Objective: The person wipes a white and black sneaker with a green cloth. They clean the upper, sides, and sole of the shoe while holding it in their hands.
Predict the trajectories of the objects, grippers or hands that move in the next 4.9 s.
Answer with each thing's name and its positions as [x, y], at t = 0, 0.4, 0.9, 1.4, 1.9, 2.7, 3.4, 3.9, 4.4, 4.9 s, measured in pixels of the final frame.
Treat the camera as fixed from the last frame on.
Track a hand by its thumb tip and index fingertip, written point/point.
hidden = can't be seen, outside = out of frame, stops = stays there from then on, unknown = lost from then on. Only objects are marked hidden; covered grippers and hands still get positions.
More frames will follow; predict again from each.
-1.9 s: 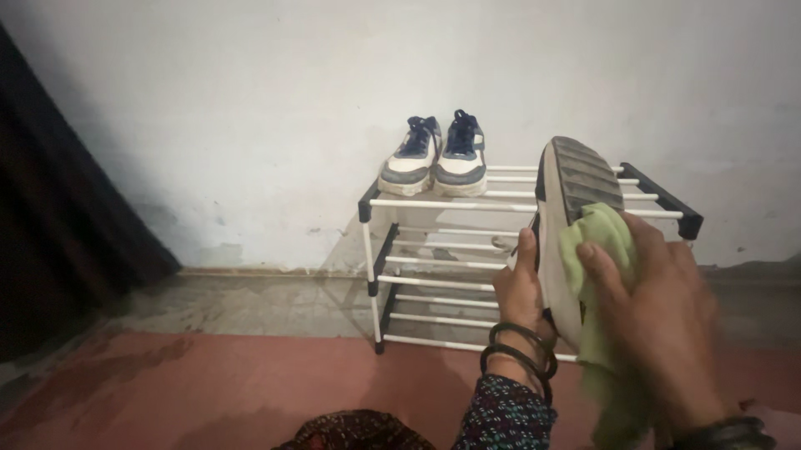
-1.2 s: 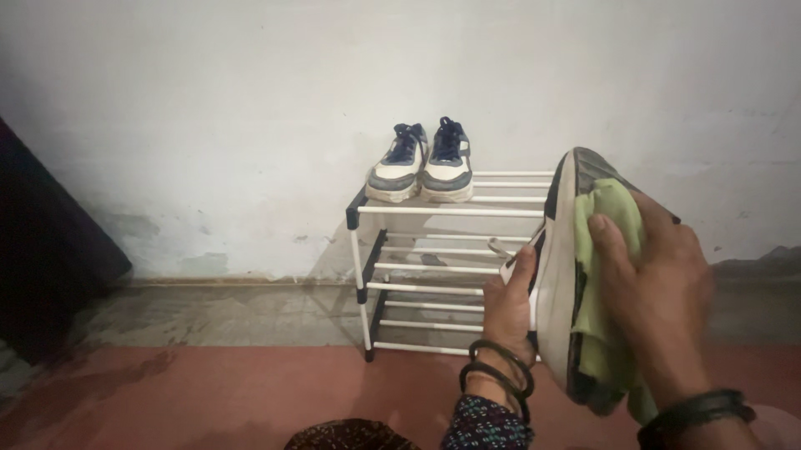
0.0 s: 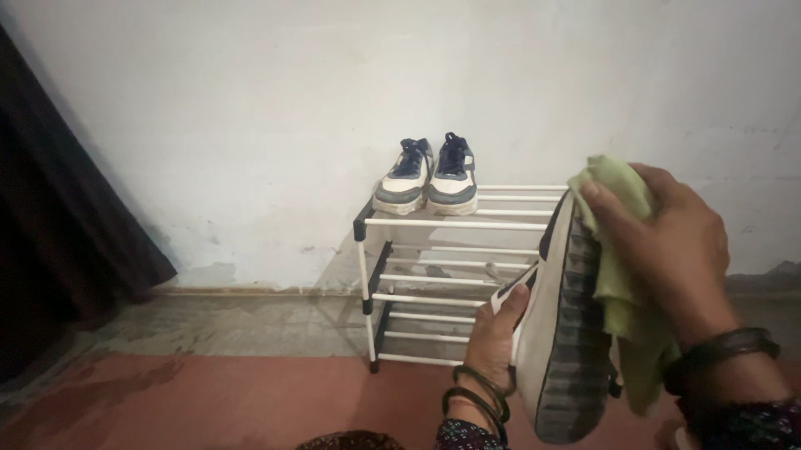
white and black sneaker: [563, 319] [572, 318] [569, 310] [572, 293] [580, 290] [574, 293] [560, 315] [540, 320] [558, 309] [558, 285]
green cloth: [623, 256] [638, 243] [635, 219] [618, 232] [616, 215] [601, 237] [584, 274] [580, 317] [580, 268] [614, 305]
left hand: [522, 284]/[542, 285] [528, 286]/[547, 287] [523, 277]/[539, 276] [538, 261]/[543, 257] [535, 251]/[559, 256] [519, 253]/[554, 254] [514, 267]/[550, 270] [487, 286]/[514, 269] [527, 268]/[555, 270] [482, 270]/[538, 266]
right hand: [590, 194]/[630, 177] [590, 180]/[624, 168] [569, 171]/[589, 149] [581, 168]/[610, 157] [591, 164]/[633, 156] [580, 192]/[613, 187] [546, 228]/[572, 208] [515, 276]/[542, 250] [550, 247]/[580, 216] [595, 250]/[625, 230]

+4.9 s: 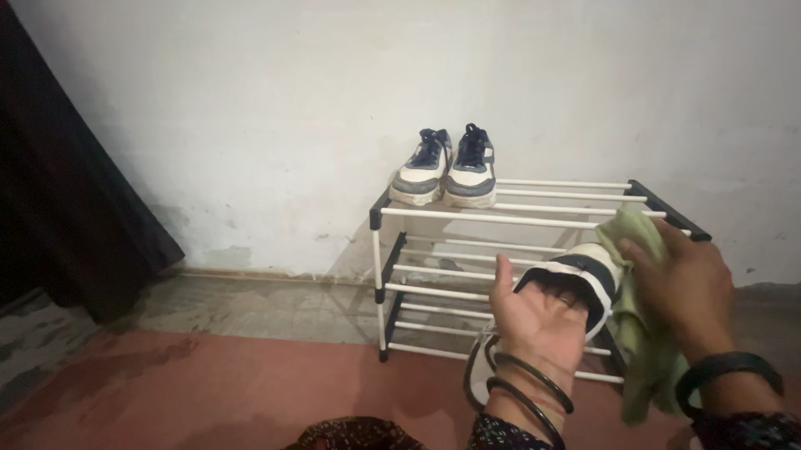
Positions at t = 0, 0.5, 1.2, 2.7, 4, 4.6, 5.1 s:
white and black sneaker: [578, 278] [537, 281] [509, 275] [511, 271] [551, 277] [555, 239] [557, 223]
green cloth: [636, 300] [583, 329] [558, 288] [598, 292] [581, 266] [601, 281] [605, 302]
left hand: [500, 258]/[558, 258] [480, 265]/[556, 253] [487, 261]/[545, 248] [589, 335]/[584, 323] [534, 245]/[551, 245] [512, 236]/[530, 230] [532, 222]/[540, 218]
right hand: [620, 243]/[652, 223] [566, 289]/[579, 265] [542, 281]/[567, 244] [560, 257]/[578, 228] [578, 254]/[603, 209] [588, 282]/[630, 239] [553, 312]/[628, 272]

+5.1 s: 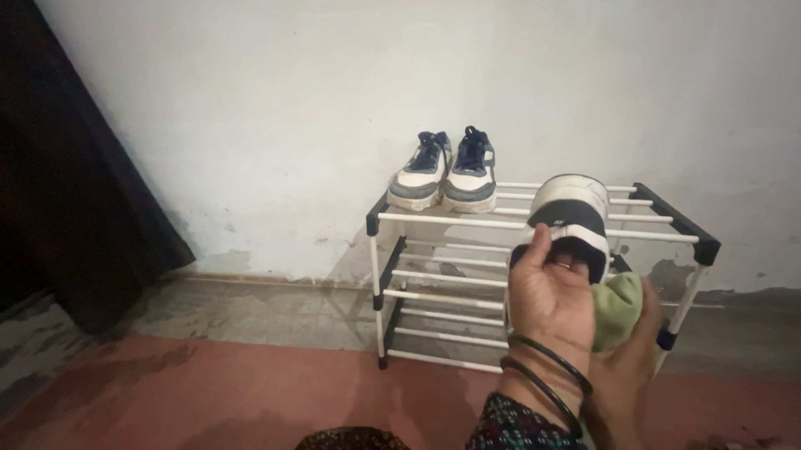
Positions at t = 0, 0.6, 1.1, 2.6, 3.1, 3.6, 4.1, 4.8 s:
white and black sneaker: [563, 231] [539, 284] [586, 267] [574, 291] [576, 287] [557, 290] [552, 251] [568, 212]
green cloth: [613, 312] [651, 289] [643, 317] [574, 210] [578, 198] [549, 228] [550, 190] [580, 163]
left hand: [536, 229]/[545, 226] [650, 253]/[616, 245] [572, 296]/[554, 258] [617, 323]/[582, 248] [629, 320]/[591, 255] [595, 305]/[552, 248] [588, 272]/[540, 230] [601, 229]/[547, 189]
right hand: [559, 322]/[638, 282] [613, 283]/[629, 274] [646, 251]/[634, 254] [550, 234]/[582, 180] [566, 201]/[595, 167] [544, 236]/[570, 203] [549, 186]/[562, 160] [579, 149]/[598, 120]

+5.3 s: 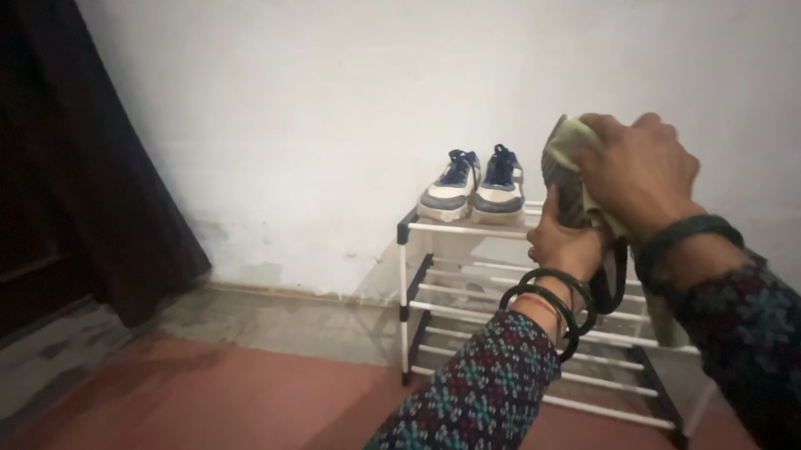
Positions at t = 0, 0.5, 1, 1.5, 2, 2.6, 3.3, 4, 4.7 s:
white and black sneaker: [576, 200] [594, 215] [578, 239] [572, 238] [553, 221] [494, 176] [518, 157] [522, 185] [543, 134]
green cloth: [576, 150] [606, 159] [583, 214] [581, 216] [574, 215] [546, 250] [542, 258] [562, 272] [555, 264]
left hand: [604, 215]/[552, 189] [615, 225]/[579, 181] [602, 253]/[576, 208] [589, 238]/[566, 202] [560, 223]/[547, 198] [475, 181]/[499, 173] [483, 185]/[516, 184] [500, 194]/[536, 185] [526, 193]/[525, 178]
right hand: [569, 142]/[584, 122] [602, 145]/[620, 114] [568, 190]/[570, 157] [568, 193]/[577, 158] [565, 189]/[582, 150] [519, 201]/[529, 163] [517, 194]/[523, 156] [536, 196]/[552, 160] [542, 181]/[557, 137]

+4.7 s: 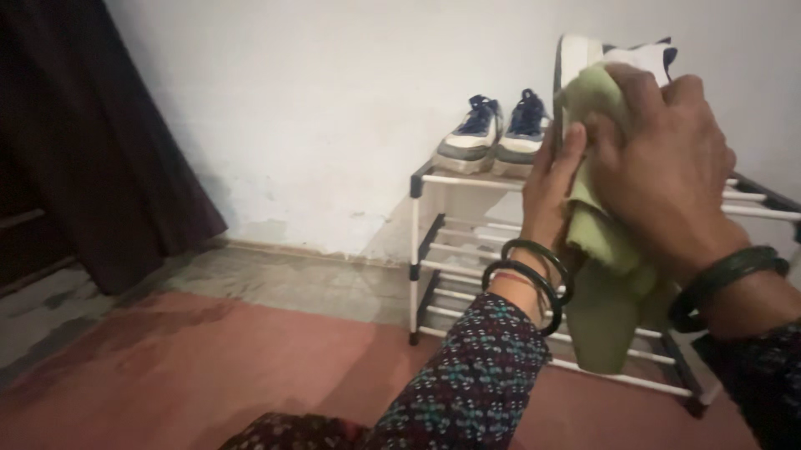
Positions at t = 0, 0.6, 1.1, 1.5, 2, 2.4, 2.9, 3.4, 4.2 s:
white and black sneaker: [595, 69] [569, 84] [568, 89] [587, 125] [574, 147] [595, 153] [592, 159] [633, 161] [598, 196]
green cloth: [598, 219] [582, 222] [586, 231] [620, 190] [625, 168] [659, 162] [653, 180] [723, 198] [668, 246]
left hand: [571, 137]/[564, 125] [545, 119]/[552, 102] [532, 123]/[566, 117] [542, 122]/[587, 128] [535, 137]/[571, 136] [584, 160]/[589, 166] [576, 141]/[587, 166] [611, 161]/[616, 164] [608, 162]/[598, 156]
right hand: [594, 121]/[616, 68] [583, 137]/[604, 85] [581, 142]/[597, 83] [622, 118]/[656, 49] [617, 132]/[647, 67] [640, 126]/[673, 49] [632, 113]/[688, 82] [707, 72]/[752, 57] [635, 155]/[679, 152]

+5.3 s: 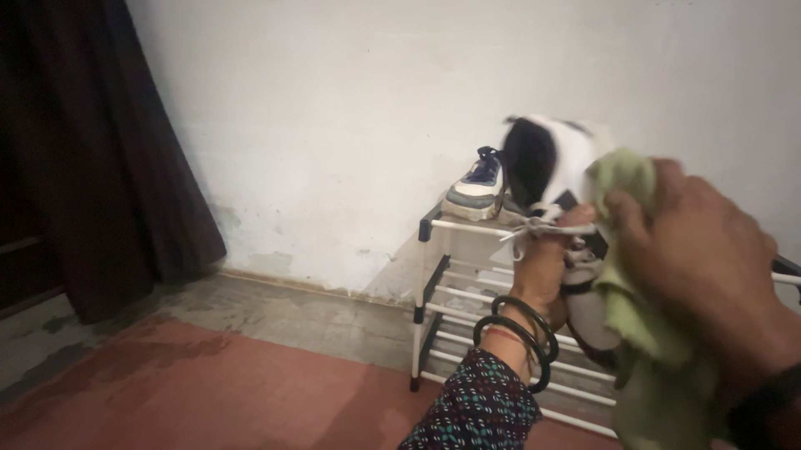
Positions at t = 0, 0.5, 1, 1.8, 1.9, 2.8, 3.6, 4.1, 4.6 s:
white and black sneaker: [576, 225] [572, 226] [610, 248] [632, 277] [625, 273] [612, 276] [601, 265] [619, 273] [627, 274]
green cloth: [638, 300] [641, 303] [672, 275] [759, 281] [748, 287] [697, 301] [662, 306] [709, 304] [720, 301]
left hand: [588, 208]/[588, 218] [594, 212]/[560, 181] [627, 267]/[603, 203] [608, 325]/[624, 231] [600, 320]/[617, 223] [587, 309]/[613, 222] [588, 290]/[618, 227] [591, 294]/[624, 222] [595, 297]/[615, 240]
right hand: [618, 197]/[658, 179] [626, 195]/[656, 196] [701, 168]/[750, 142] [717, 170]/[737, 177] [701, 181]/[716, 189] [667, 276]/[642, 224] [625, 219]/[646, 197] [684, 205]/[718, 207] [690, 214]/[693, 200]

